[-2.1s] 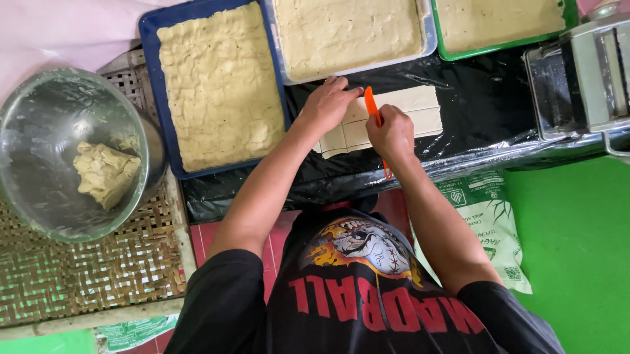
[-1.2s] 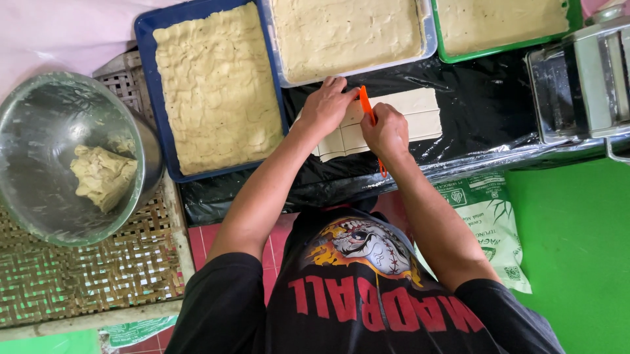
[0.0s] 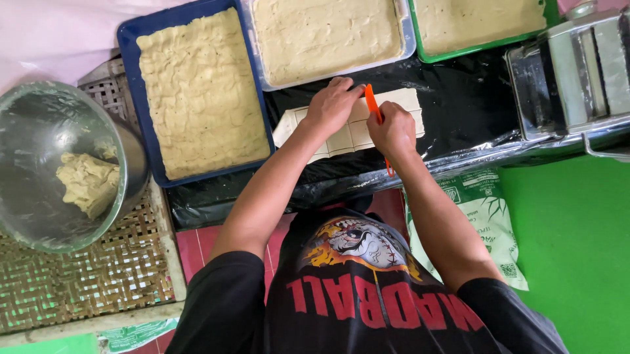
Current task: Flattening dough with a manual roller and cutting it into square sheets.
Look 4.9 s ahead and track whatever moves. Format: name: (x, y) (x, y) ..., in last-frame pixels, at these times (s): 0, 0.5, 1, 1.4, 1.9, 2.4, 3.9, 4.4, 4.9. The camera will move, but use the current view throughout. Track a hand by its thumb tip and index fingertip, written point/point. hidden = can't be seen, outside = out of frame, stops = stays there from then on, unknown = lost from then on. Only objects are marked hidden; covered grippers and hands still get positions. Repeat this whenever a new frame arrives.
orange plastic spatula: (378, 120) (379, 119) (387, 147) (410, 142) (410, 110) (411, 112) (490, 95) stops
left hand: (346, 101)/(361, 86) (349, 100)/(362, 84) (345, 105)/(366, 87) (356, 101)/(375, 85) (377, 94)/(393, 80) (377, 94)/(393, 80) (313, 133)/(323, 114) stops
right hand: (372, 113)/(381, 117) (373, 113)/(381, 117) (383, 139)/(390, 144) (403, 137)/(411, 142) (405, 104)/(412, 109) (404, 106)/(413, 110) (427, 99)/(429, 91) (450, 117)/(446, 114) (436, 127)/(433, 113)

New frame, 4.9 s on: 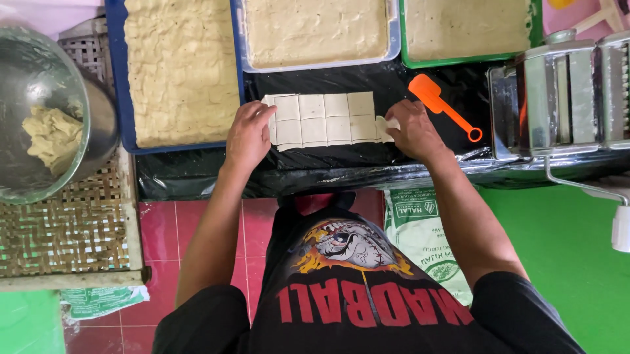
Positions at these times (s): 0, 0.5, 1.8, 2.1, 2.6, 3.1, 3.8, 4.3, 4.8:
dough trimmings: (387, 129) (391, 142) (390, 143) (390, 142) stops
left hand: (262, 126)/(273, 108) (260, 121)/(272, 103) (288, 98)/(300, 94) (286, 98)/(298, 91) (283, 97)/(293, 90) (281, 96)/(281, 89) (270, 96)/(271, 96) (269, 100)/(271, 102) (265, 97)/(272, 93)
right hand: (390, 130)/(388, 116) (395, 138)/(390, 128) stops

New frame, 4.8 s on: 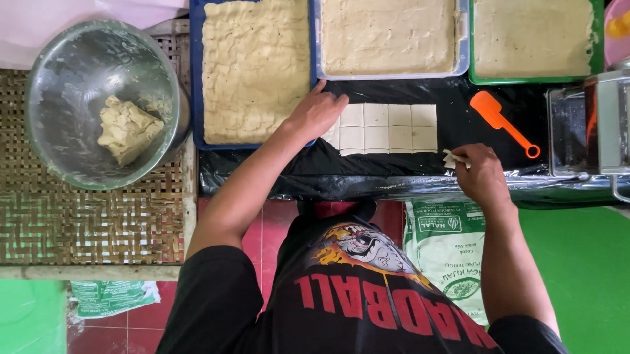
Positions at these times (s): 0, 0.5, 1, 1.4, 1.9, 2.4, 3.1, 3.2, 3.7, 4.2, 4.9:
dough trimmings: (451, 159) (433, 160) (417, 161) (381, 146) (331, 140) (321, 135) (301, 105) (298, 99) (305, 99) (295, 97) (295, 97)
left hand: (331, 108)/(337, 105) (327, 112)/(325, 110) (325, 121)/(326, 121) (345, 153)/(347, 132) (333, 144)/(322, 128) (319, 147)/(316, 125) (298, 110)/(301, 90) (292, 105)/(300, 87) (297, 107)/(310, 83) (341, 111)/(346, 89) (384, 131)/(392, 116)
right hand: (460, 161)/(457, 152) (438, 163)/(436, 149) (422, 164)/(420, 151) (382, 142)/(381, 133) (337, 144)/(329, 132) (326, 139)/(328, 125) (370, 133)/(370, 128) (400, 132)/(401, 129) (443, 116)/(444, 107) (439, 114)/(445, 108) (440, 113)/(449, 106)

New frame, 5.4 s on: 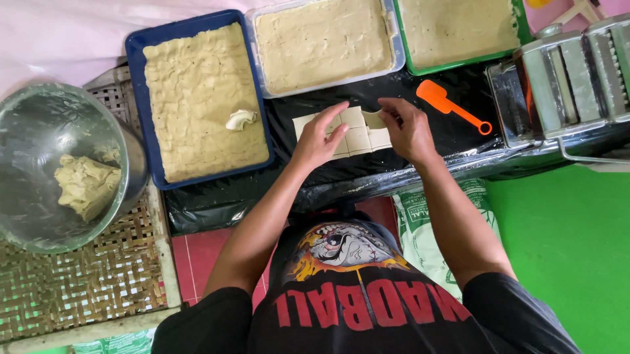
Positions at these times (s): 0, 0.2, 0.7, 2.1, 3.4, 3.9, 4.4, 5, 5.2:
square dough sheet: (374, 119) (362, 131) (332, 157) (287, 238) outside outside outside outside outside
square dough sheet: (380, 139) (380, 139) (380, 139) (348, 160) outside outside outside outside outside
left hand: (348, 127)/(348, 105) (336, 111)/(361, 110) (304, 134)/(340, 135) (252, 226)/(289, 208) outside outside outside outside outside
right hand: (383, 114)/(382, 100) (374, 132)/(370, 111) (389, 131)/(390, 122) (364, 143)/(365, 129) (13, 347)/(2, 341) outside outside outside outside

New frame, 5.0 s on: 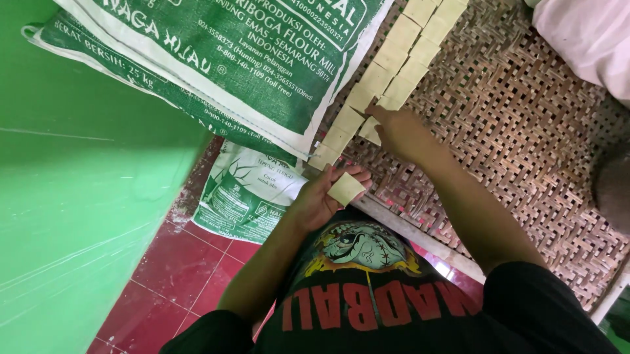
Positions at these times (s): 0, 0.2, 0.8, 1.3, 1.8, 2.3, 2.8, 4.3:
square dough sheet: (345, 190) (346, 189) (347, 189) (345, 187) (374, 154) (365, 140) (372, 140) hidden
square dough sheet: (372, 131) (352, 124) (352, 124) (352, 124) (352, 124) (352, 124) (352, 124) hidden
left hand: (327, 164)/(360, 169) (328, 163)/(359, 168) (334, 161)/(360, 157) (334, 160)/(358, 156) (329, 162)/(347, 158) (330, 170)/(343, 164) (345, 178)/(357, 177) (622, 325)/(614, 326)
right hand: (378, 130)/(367, 112) (390, 127)/(382, 113) (357, 186)/(355, 176) (354, 183)/(348, 171) (379, 152)/(374, 144) (366, 131)/(362, 125) (410, 134)/(407, 124) (625, 352)/(621, 347)

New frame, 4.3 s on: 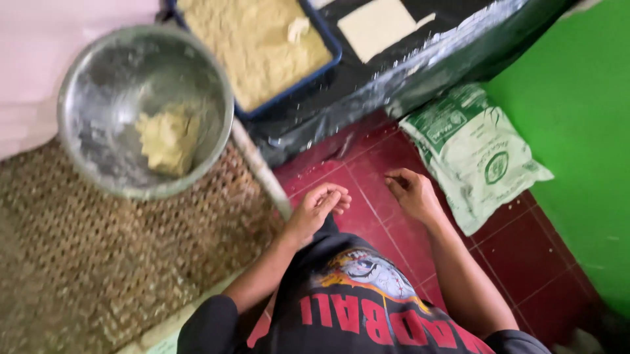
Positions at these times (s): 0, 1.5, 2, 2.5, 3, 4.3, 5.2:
square dough sheet: (392, 7) (392, 7) (392, 7) (404, 10) (411, 11) (390, 59) (389, 65)
left hand: (338, 194)/(345, 193) (378, 80)/(382, 82) (374, 78)/(380, 79) (371, 75)/(377, 77) (359, 51)/(371, 48) (350, 69)/(376, 68) (347, 74)/(374, 71)
right hand: (389, 182)/(390, 176) (408, 29)/(404, 14) (405, 24)/(411, 14) (407, 17)/(410, 13) (406, 30)/(403, 17) (413, 40)/(416, 30) (412, 40)/(412, 34)

